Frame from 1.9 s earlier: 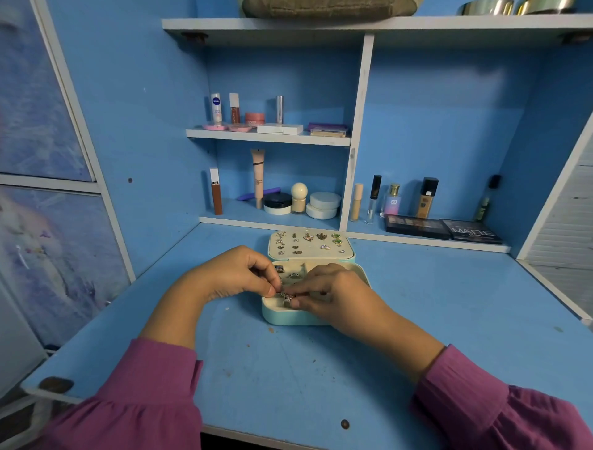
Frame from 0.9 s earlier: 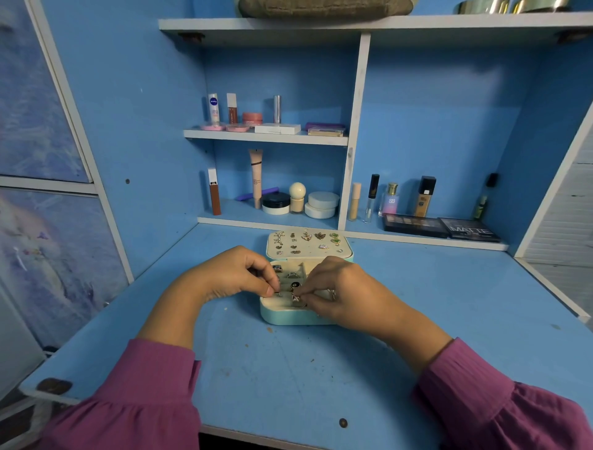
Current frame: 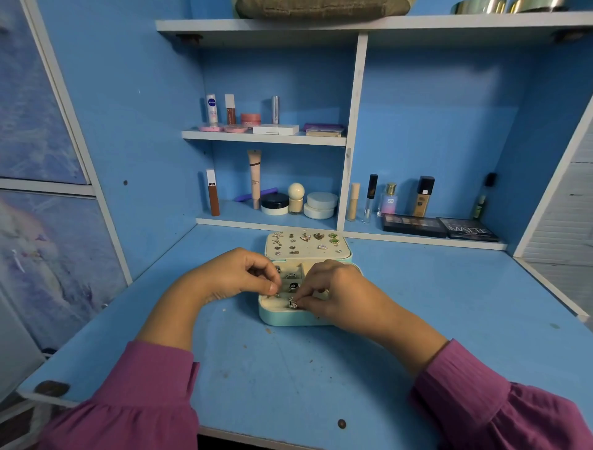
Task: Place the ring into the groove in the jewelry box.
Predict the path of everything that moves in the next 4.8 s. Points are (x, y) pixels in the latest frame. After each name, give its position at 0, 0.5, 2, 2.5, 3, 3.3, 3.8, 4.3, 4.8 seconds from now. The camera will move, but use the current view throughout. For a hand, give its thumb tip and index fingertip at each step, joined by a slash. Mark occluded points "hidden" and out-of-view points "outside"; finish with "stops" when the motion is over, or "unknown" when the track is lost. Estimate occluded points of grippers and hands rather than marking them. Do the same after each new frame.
silver ring: (293, 303) (293, 303) (317, 302) stops
mint green jewelry box: (304, 279) (304, 279) (304, 279) (339, 285) (338, 283) (339, 278) (340, 281) stops
left hand: (276, 293)/(281, 289) (275, 298)/(280, 290) (291, 248)/(294, 255) (301, 226)/(298, 231) (300, 218)/(300, 225) (291, 217)/(298, 206) (286, 228)/(293, 227) (293, 239)/(298, 237) (313, 231)/(325, 251)
right hand: (296, 298)/(290, 298) (294, 298)/(291, 297) (384, 252)/(382, 267) (382, 252)/(378, 258) (382, 252)/(378, 257) (378, 246)/(376, 247) (382, 252)/(381, 253) (386, 265)/(383, 259) (387, 270)/(380, 264)

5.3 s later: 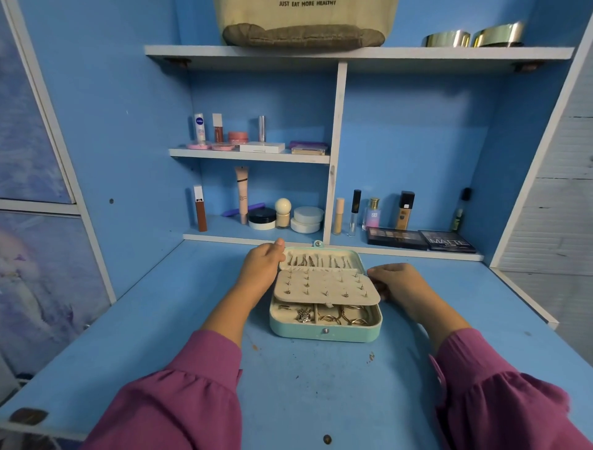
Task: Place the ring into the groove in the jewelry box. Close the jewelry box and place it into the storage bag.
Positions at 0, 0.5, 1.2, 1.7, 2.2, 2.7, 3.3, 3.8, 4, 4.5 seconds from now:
mint green jewelry box: (325, 299) (325, 295) (323, 269) (324, 276) (323, 267) (323, 268) (322, 266) (322, 265) (322, 265) (369, 259)
left hand: (280, 237)/(287, 249) (284, 236)/(282, 255) (272, 224)/(279, 226) (287, 247)/(293, 243) (306, 295)/(310, 248) (303, 294)/(312, 251) (318, 296)/(309, 246) (314, 286)/(307, 247) (312, 285)/(308, 247) (362, 277)/(352, 242)
right hand: (370, 271)/(363, 277) (369, 264)/(363, 269) (376, 243)/(367, 247) (366, 251)/(362, 257) (333, 299)/(333, 254) (335, 296)/(333, 256) (320, 290)/(336, 258) (318, 289)/(336, 257) (322, 285)/(335, 258) (392, 248)/(386, 250)

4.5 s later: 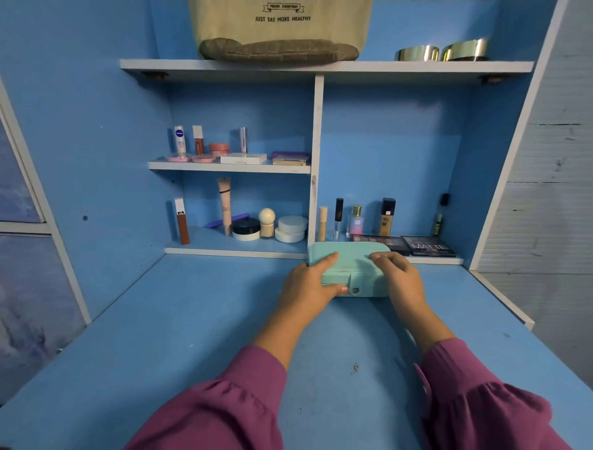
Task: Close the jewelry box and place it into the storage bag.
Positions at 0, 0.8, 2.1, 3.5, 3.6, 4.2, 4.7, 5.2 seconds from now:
mint green jewelry box: (350, 268) (357, 265) hidden (363, 272) stops
beige zippered tote bag: (280, 30) (280, 30) outside outside outside (244, 191) (241, 258) (241, 262)
left hand: (346, 286)/(335, 250) (329, 256)/(311, 232) (252, 29)/(227, 8) (211, 56)/(172, 4) (208, 80)/(168, 24) (203, 267)/(174, 204) (196, 330)/(175, 260) (211, 147)/(216, 150)
right hand: (374, 256)/(369, 258) (368, 244)/(368, 238) (313, 28)/(347, 2) (310, 45)/outside (308, 73)/(346, 23) (283, 260)/(311, 209) (280, 320)/(299, 283) (343, 182)/(346, 168)

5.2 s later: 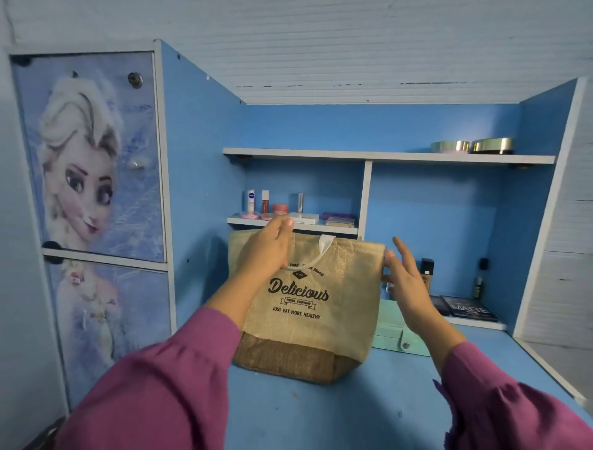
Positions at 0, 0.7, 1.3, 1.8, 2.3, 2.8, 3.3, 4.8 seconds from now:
beige zippered tote bag: (304, 306) (302, 315) (317, 306) (308, 319) (305, 318) (306, 321) (303, 318) (313, 303)
left hand: (291, 218)/(290, 217) (304, 237)/(307, 240) (330, 288)/(351, 273) (320, 308)/(356, 282) (316, 303)/(353, 273) (317, 308)/(354, 290) (315, 309)/(348, 287) (297, 247)/(335, 242)
right hand: (389, 249)/(391, 235) (363, 238)/(358, 237) (361, 306)/(362, 288) (391, 287)/(382, 285) (380, 288)/(381, 295) (380, 300)/(380, 299) (371, 294)/(367, 304) (298, 338)/(298, 327)

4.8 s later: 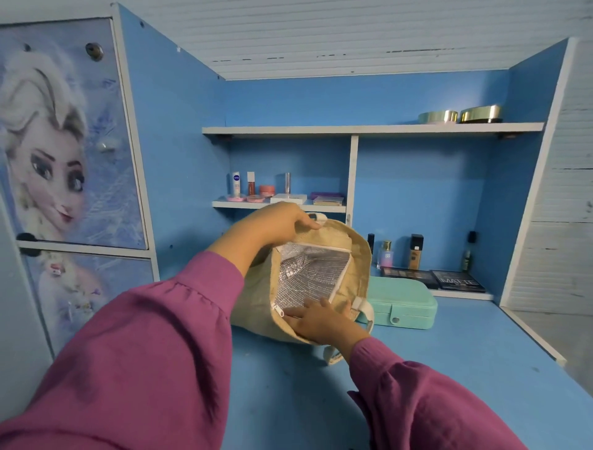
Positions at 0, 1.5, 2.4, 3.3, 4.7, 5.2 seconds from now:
mint green jewelry box: (400, 302) (400, 302) (402, 287) (388, 259) (312, 287) (319, 285)
beige zippered tote bag: (301, 283) (304, 284) (304, 286) (298, 280) (320, 292) (320, 295)
left hand: (282, 227)/(321, 220) (287, 240)/(327, 232) (285, 242)/(327, 235) (287, 236)/(322, 229) (322, 239)/(345, 237) (327, 258)/(343, 257)
right hand: (288, 318)/(288, 308) (372, 303)/(411, 289) (374, 276)/(402, 276) (366, 261)/(397, 245) (309, 286)/(323, 273) (277, 327)/(279, 320)

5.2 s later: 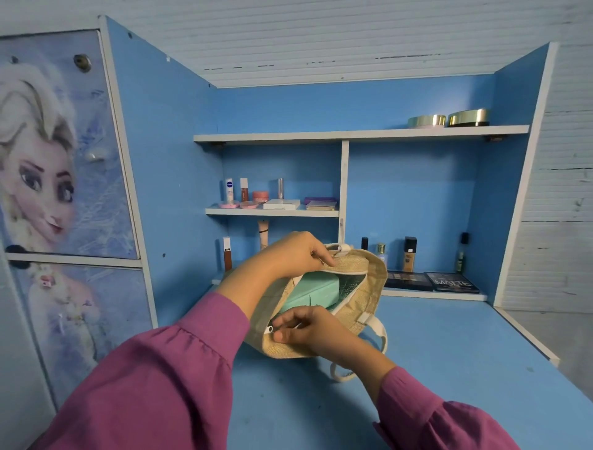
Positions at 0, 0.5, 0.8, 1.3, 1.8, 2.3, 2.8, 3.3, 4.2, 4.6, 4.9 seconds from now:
beige zippered tote bag: (313, 301) (309, 304) (307, 304) (301, 301) (299, 299) (300, 301) (300, 299) (302, 296) (319, 293) (322, 284) (323, 284)
left hand: (320, 264)/(336, 262) (317, 280)/(326, 274) (284, 309)/(312, 276) (245, 308)/(304, 277) (246, 311)/(298, 283) (242, 323)/(300, 290) (298, 281)/(313, 270) (308, 248)/(320, 234) (284, 200)/(285, 194) (241, 239)/(231, 238) (265, 246)/(257, 258)
right hand: (271, 335)/(273, 327) (266, 323)/(270, 326) (278, 318)/(281, 323) (301, 306)/(301, 315) (347, 288)/(349, 297) (387, 279)/(389, 287) (397, 301)/(388, 301) (372, 251)/(348, 253) (355, 297)/(342, 244) (390, 254)/(387, 235) (385, 260)/(380, 264)

